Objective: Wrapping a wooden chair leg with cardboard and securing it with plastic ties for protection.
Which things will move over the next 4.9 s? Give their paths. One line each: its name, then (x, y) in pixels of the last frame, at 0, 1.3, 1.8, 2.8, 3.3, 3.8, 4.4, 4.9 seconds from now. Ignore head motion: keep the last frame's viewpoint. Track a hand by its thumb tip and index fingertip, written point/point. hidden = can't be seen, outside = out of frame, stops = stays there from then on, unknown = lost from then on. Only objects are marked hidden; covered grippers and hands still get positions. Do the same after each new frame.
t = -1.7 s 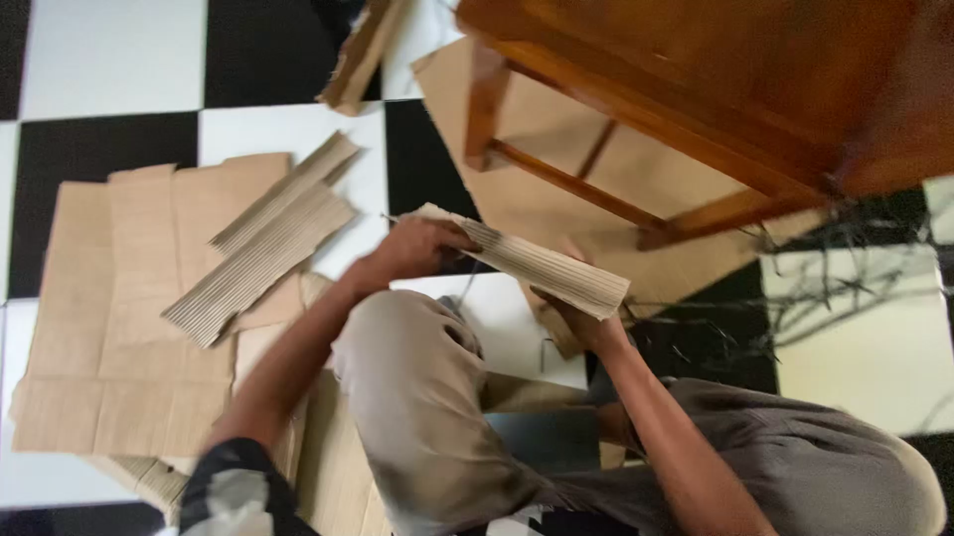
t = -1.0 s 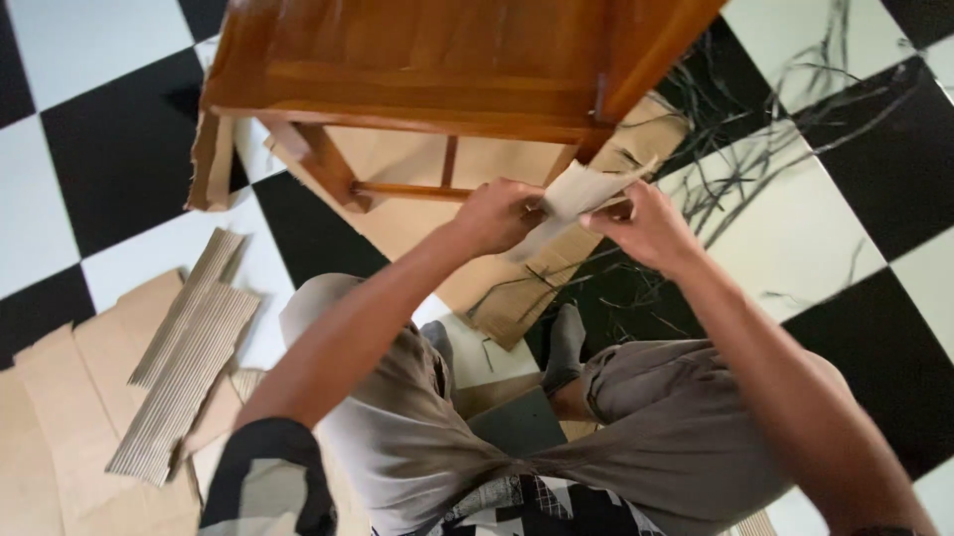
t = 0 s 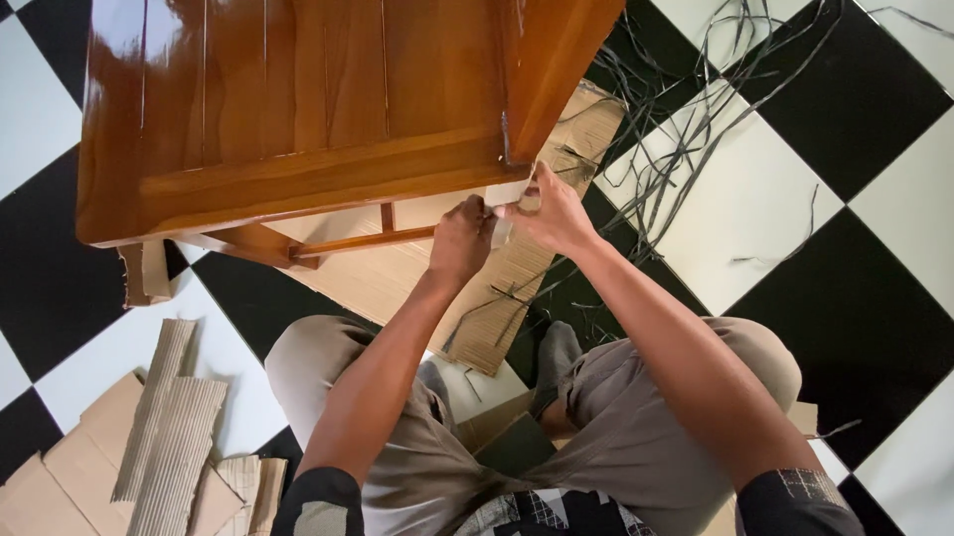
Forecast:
corrugated cardboard strip: (505, 201) (505, 196) (499, 188) (480, 190) (473, 189) (483, 191) (495, 200) (494, 197)
dark plastic tie: hidden hidden hidden (598, 243) (602, 207) (619, 193) (524, 177) (512, 195)
left hand: (492, 218)/(483, 216) (509, 211)/(493, 193) (502, 203)/(488, 192) (502, 198)/(489, 177) (502, 197)/(484, 181) (506, 202)/(492, 185) (515, 207)/(496, 180) (521, 223)/(505, 179)
right hand: (499, 215)/(522, 178) (498, 213)/(503, 170) (492, 210)/(500, 172) (577, 286)/(569, 269) (607, 222)/(605, 214) (632, 172)/(633, 170) (520, 173)/(509, 156) (475, 220)/(489, 165)

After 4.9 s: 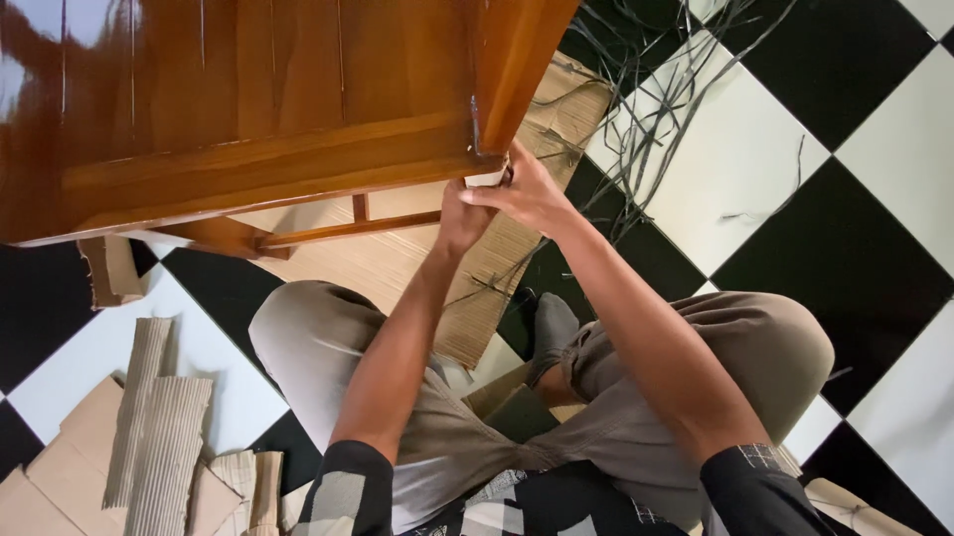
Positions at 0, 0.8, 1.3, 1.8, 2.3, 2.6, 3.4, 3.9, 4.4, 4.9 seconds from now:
corrugated cardboard strip: (484, 179) (477, 197) (472, 183) (467, 184) (470, 172) stops
dark plastic tie: (502, 176) (452, 184) (453, 193) (457, 198) (476, 198) (477, 201) (477, 211) (479, 202) (463, 195) (468, 189)
left hand: (513, 205)/(495, 159) (424, 176)/(426, 177) (440, 192)/(449, 193) (445, 203)/(448, 205) (460, 208)/(459, 212) (462, 209)/(463, 213) (476, 211)/(475, 215) (480, 215)/(477, 212) (476, 219)/(473, 217) (479, 214)/(480, 211)
right hand: (465, 204)/(478, 145) (461, 202)/(472, 149) (458, 199)/(468, 167) (464, 199)/(479, 170) (493, 208)/(487, 205) (488, 218)/(484, 212) (480, 239)/(478, 240) (490, 200)/(489, 202) (462, 201)/(461, 195) (472, 199)/(474, 195)

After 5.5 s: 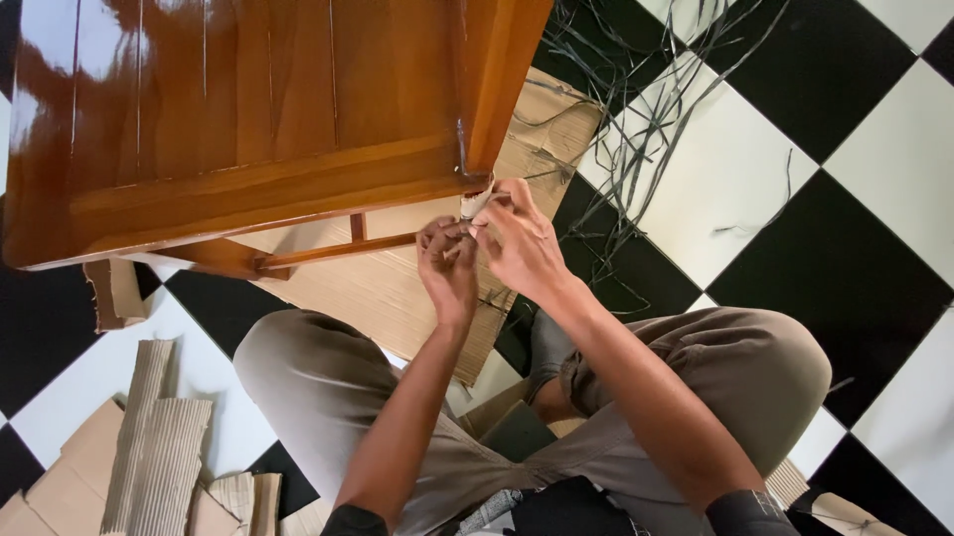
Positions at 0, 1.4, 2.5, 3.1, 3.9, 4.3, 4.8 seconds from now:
dark plastic tie: (468, 220) (471, 210) (473, 212) (488, 210) stops
left hand: (474, 231)/(473, 228) (469, 216)/(464, 216) (467, 219)/(468, 218) (478, 215)/(480, 217) (491, 227)/(494, 233) (491, 223)/(493, 233) (497, 220)/(496, 232)
right hand: (473, 230)/(480, 224) (481, 215)/(482, 207) (482, 218)/(480, 188) (498, 223)/(504, 193) (500, 220)/(500, 217) (503, 226)/(497, 221) (509, 225)/(498, 221)

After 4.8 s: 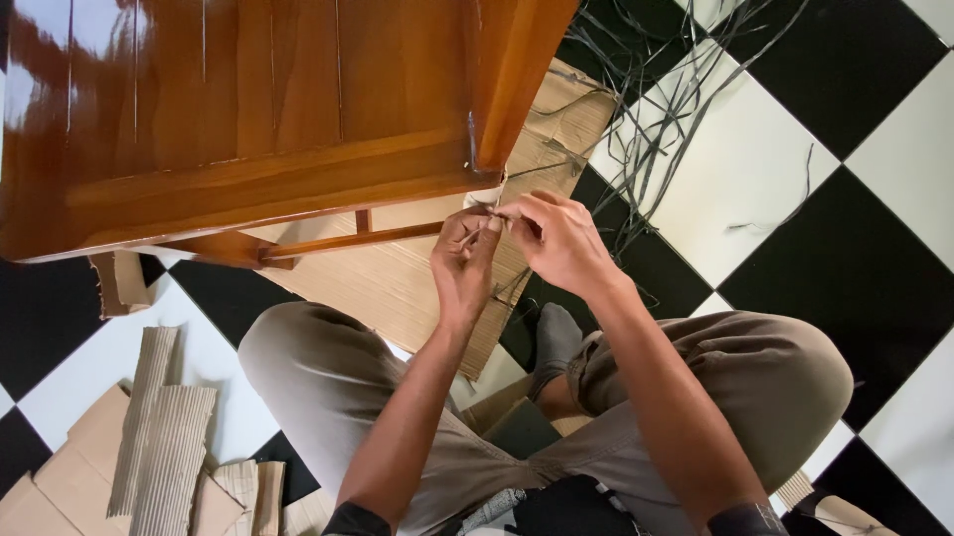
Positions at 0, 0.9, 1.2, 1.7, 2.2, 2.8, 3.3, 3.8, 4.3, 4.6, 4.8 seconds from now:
dark plastic tie: (489, 207) (491, 205) (490, 205) (487, 211) (499, 207) (507, 204) (505, 196) (509, 205) (499, 211) (507, 206) (510, 206)
left hand: (498, 219)/(497, 231) (479, 208)/(481, 216) (484, 210)/(484, 216) (491, 229)/(489, 219) (489, 228)/(489, 228) (502, 244)/(502, 242) (496, 239)/(496, 236) (508, 238)/(507, 240) (510, 221)/(509, 222) (499, 218)/(510, 210) (495, 218)/(513, 209)
right hand: (511, 223)/(500, 220) (505, 217)/(505, 215) (506, 211)/(503, 205) (507, 217)/(498, 218) (528, 194)/(524, 195) (523, 183)/(523, 183) (520, 181)/(523, 181) (521, 209)/(516, 201) (504, 215)/(499, 205) (512, 210)/(514, 216) (515, 210)/(518, 220)

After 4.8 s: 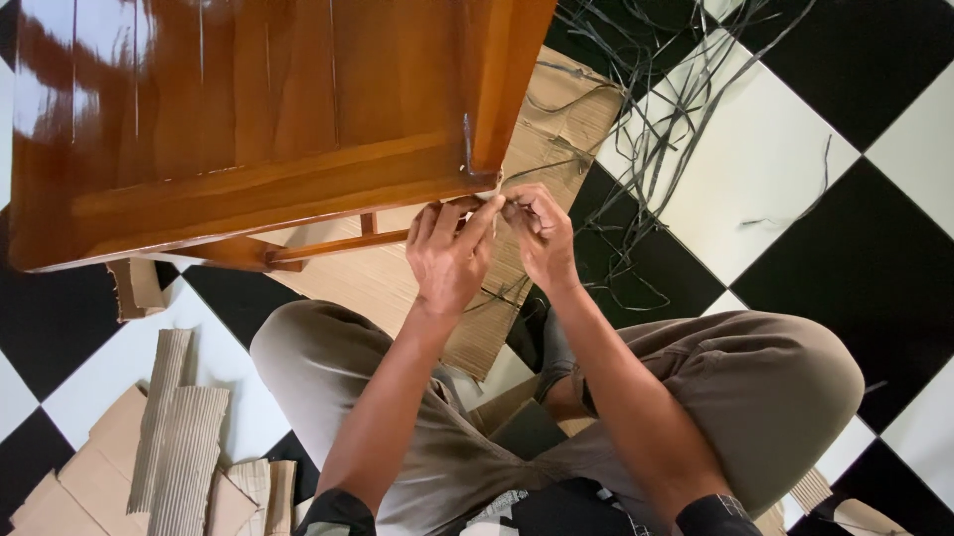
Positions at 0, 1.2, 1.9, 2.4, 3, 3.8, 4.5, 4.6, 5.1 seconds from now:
left hand: (484, 210)/(502, 201) (490, 206)/(496, 202) (488, 204)/(498, 199) (487, 201)/(495, 199) (487, 209)/(489, 207) (484, 210)/(484, 210) (490, 203)/(482, 212) (490, 204)/(482, 212) (480, 213)/(466, 205)
right hand: (505, 202)/(508, 212) (508, 202)/(513, 201) (501, 202)/(498, 197) (500, 204)/(500, 202) (504, 210)/(501, 203) (521, 194)/(522, 193) (513, 211)/(519, 215) stops

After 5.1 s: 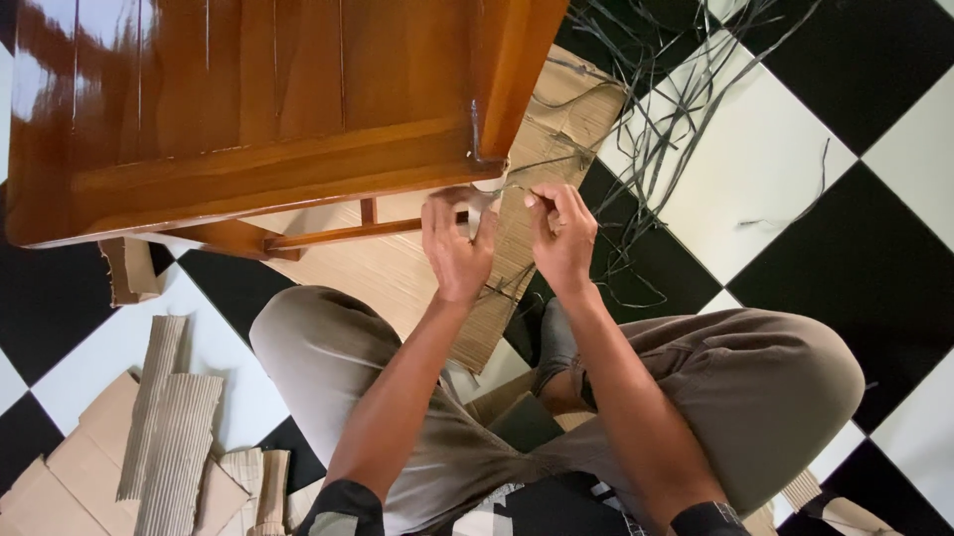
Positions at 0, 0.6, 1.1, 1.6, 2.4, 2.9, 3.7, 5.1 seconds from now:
corrugated cardboard strip: (484, 194) (481, 195) (498, 174) stops
dark plastic tie: (504, 188) (511, 166) stops
dark plastic tie: hidden hidden hidden (588, 254) (596, 263) (605, 275) (589, 271) (602, 267)
left hand: (489, 202)/(475, 194) (491, 215)/(455, 181) (496, 260)/(490, 250) (508, 288)/(497, 278) (549, 265)/(561, 257) (557, 306)/(568, 305) (558, 323)/(550, 300) (568, 269)/(565, 268)
right hand: (527, 194)/(530, 198) (506, 250)/(500, 231) (549, 274)/(549, 264) (592, 250)/(595, 244) (616, 254)/(613, 252) (713, 237)/(698, 238) (590, 281)/(589, 266) (671, 214)/(691, 200)

